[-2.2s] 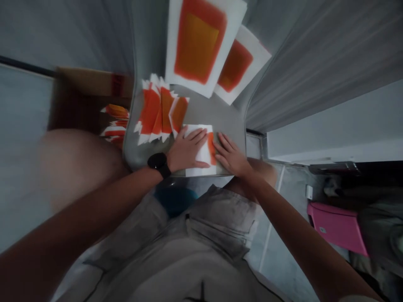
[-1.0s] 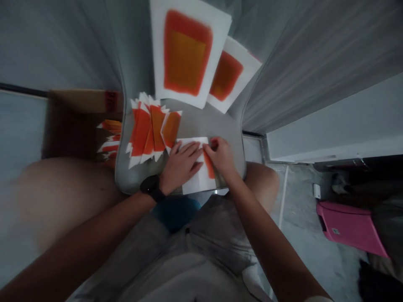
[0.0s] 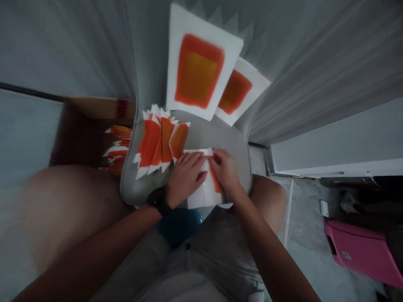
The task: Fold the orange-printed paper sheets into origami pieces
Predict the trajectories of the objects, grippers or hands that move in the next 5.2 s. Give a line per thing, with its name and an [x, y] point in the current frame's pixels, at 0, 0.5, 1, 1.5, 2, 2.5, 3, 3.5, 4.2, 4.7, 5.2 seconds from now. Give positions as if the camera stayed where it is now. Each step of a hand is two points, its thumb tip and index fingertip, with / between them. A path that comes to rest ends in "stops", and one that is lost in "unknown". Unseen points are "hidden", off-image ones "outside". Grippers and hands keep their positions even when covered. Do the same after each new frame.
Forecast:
white and orange partly folded paper: [204, 179] [203, 179] [204, 181] [204, 182] [205, 182] [204, 179] [204, 183] [202, 182] [213, 186] [215, 189] [214, 190]
left hand: [205, 170]/[208, 156] [206, 173]/[207, 150] [205, 171]/[205, 147] [205, 172]/[206, 153] [207, 174]/[205, 151] [210, 174]/[204, 148] [205, 163]/[209, 151] [204, 159]/[209, 154] [216, 162]/[210, 163] [216, 166]/[212, 170] [214, 167]/[212, 171]
right hand: [210, 156]/[207, 154] [211, 155]/[207, 152] [209, 161]/[200, 155] [207, 168]/[198, 161] [207, 169]/[200, 159] [215, 159]/[209, 156] [212, 163]/[204, 158] [210, 165]/[203, 161] [211, 164]/[209, 164] [215, 169]/[213, 172] [214, 171]/[214, 178]

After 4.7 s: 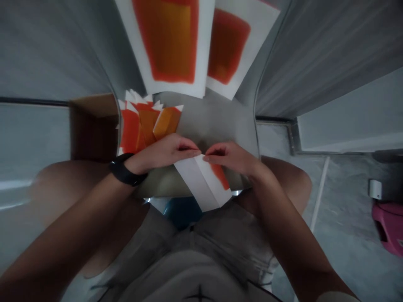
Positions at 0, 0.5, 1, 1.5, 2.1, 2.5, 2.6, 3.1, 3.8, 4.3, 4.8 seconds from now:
white and orange partly folded paper: [204, 180] [204, 181] [205, 180] [208, 173] [211, 177] [212, 178] [213, 178] [226, 170] [229, 172] [224, 166] [206, 165]
left hand: [203, 154]/[202, 158] [201, 155]/[203, 159] [200, 156]/[202, 159] [200, 152]/[202, 154] [204, 155]/[207, 156] [209, 157]/[208, 160] [209, 158]/[207, 161] [214, 161]/[208, 167] [214, 166]/[202, 174] [207, 158]/[203, 159] [185, 176]/[182, 170]
right hand: [203, 158]/[204, 161] [202, 159]/[205, 167] [207, 167]/[204, 168] [212, 155]/[206, 160] [209, 154]/[213, 164] [209, 156]/[212, 166] [210, 156]/[212, 165] [216, 154]/[218, 160] [218, 155]/[219, 160] [236, 124]/[228, 123] [202, 193]/[192, 184]

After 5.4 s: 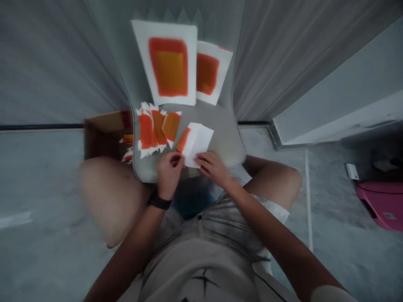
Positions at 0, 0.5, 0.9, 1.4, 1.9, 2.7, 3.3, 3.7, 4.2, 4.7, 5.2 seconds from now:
left hand: [183, 156]/[182, 155] [186, 160]/[187, 153] [184, 169]/[190, 163] [186, 172]/[190, 165] [185, 169]/[190, 157] [195, 178]/[195, 160] [196, 179]/[195, 161] [196, 179]/[195, 160] [195, 179]/[194, 163] [197, 181]/[196, 163] [191, 136]/[197, 132]
right hand: [199, 167]/[192, 161] [192, 157]/[195, 157] [198, 167]/[195, 165] [198, 170]/[194, 168] [193, 155]/[194, 155] [194, 156]/[195, 155] [197, 171]/[193, 160] [204, 169]/[201, 157] [203, 169]/[202, 157] [210, 145]/[210, 141] [200, 129]/[201, 131]

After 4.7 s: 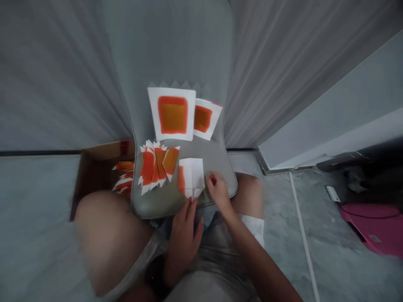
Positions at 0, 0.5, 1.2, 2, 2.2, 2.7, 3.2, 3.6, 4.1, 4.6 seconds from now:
white and orange partly folded paper: [191, 177] [193, 179] [196, 180] [198, 179] [199, 180] [199, 181] [202, 184] [203, 184] [202, 186] [202, 188]
left hand: [198, 216]/[196, 198] [191, 170]/[195, 166] [185, 172]/[194, 164] [188, 171]/[195, 161] [187, 171]/[195, 161] [191, 168]/[193, 158] [195, 168]/[195, 162] [195, 169]/[196, 166] [196, 169]/[197, 168] [197, 171]/[198, 169]
right hand: [207, 178]/[207, 173] [199, 163]/[199, 164] [196, 166]/[191, 165] [200, 164]/[195, 165] [201, 160]/[198, 166] [195, 164]/[198, 166] [196, 169]/[198, 171] [198, 170]/[200, 172] [197, 173]/[199, 174] [197, 172]/[199, 175]

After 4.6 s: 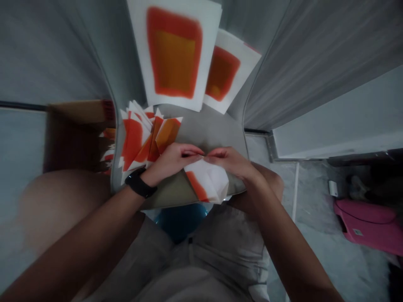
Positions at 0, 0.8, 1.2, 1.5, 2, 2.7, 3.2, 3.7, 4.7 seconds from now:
white and orange partly folded paper: [208, 180] [208, 181] [206, 183] [207, 183] [208, 181] [205, 174] [197, 172] [197, 173] [199, 176]
left hand: [203, 157]/[205, 153] [205, 157]/[205, 151] [204, 158]/[205, 151] [204, 159]/[205, 153] [203, 155]/[201, 144] [198, 160]/[195, 158] [192, 155]/[191, 154] [191, 148]/[187, 153] [193, 157]/[197, 154]
right hand: [203, 158]/[206, 162] [206, 160]/[206, 163] [210, 164]/[211, 169] [213, 166]/[214, 171] [217, 162]/[216, 168] [221, 161]/[217, 161] [202, 167]/[198, 161] stops

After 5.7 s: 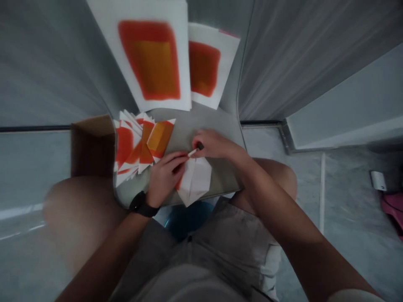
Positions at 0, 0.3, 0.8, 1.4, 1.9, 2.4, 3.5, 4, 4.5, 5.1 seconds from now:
white and orange partly folded paper: [193, 179] [193, 173] [191, 168] [190, 165] [191, 169] [192, 167] [194, 167] [195, 169] [193, 167] [195, 163]
left hand: [184, 162]/[189, 157] [189, 151]/[189, 152] [191, 146]/[194, 148] [189, 146]/[194, 145] [192, 148]/[196, 146] [194, 147]/[196, 148] [193, 146]/[196, 150] [195, 146]/[196, 151] [195, 145]/[195, 152] [192, 142]/[192, 148]
right hand: [191, 156]/[196, 150] [192, 150]/[197, 148] [196, 143]/[192, 143] [196, 142]/[190, 144] [190, 146]/[193, 147] [191, 143]/[196, 146] [189, 140]/[203, 146] [188, 141]/[203, 148] [188, 137]/[201, 148] [193, 130]/[202, 145]

